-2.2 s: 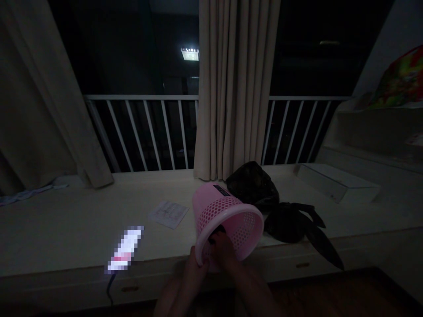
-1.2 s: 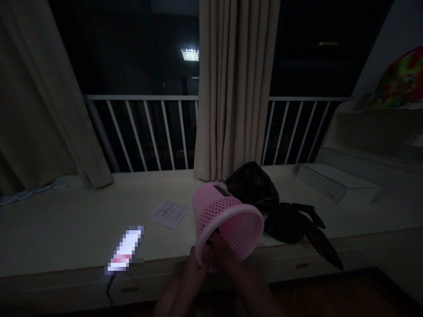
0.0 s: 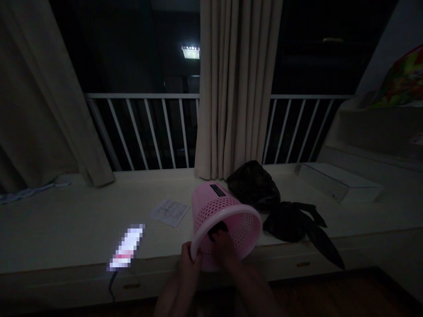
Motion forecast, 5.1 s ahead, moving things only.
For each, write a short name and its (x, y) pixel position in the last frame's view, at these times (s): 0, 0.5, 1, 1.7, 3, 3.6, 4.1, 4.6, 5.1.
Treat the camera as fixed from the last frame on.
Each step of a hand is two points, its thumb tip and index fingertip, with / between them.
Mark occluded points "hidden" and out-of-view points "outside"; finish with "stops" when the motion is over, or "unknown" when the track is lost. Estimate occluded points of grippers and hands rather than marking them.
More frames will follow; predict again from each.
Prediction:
left hand: (198, 247)/(193, 246) (197, 252)/(196, 245) (195, 253)/(197, 246) (197, 253)/(197, 245) (201, 256)/(200, 246) stops

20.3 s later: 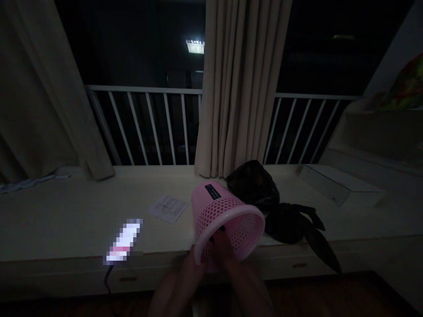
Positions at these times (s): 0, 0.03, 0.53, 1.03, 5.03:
right hand: (212, 242)/(207, 235) (212, 242)/(208, 235) (213, 244)/(209, 236) (215, 251)/(209, 240) unknown

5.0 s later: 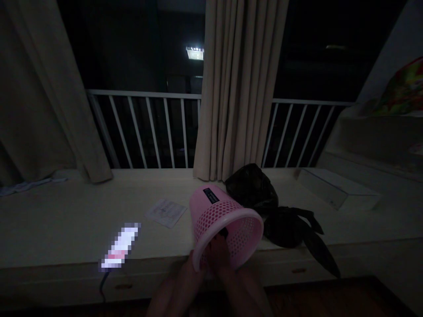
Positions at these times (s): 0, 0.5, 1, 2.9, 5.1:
left hand: (207, 260)/(205, 249) (208, 260)/(207, 248) (209, 260)/(206, 247) (210, 258)/(207, 247) (200, 253)/(196, 248)

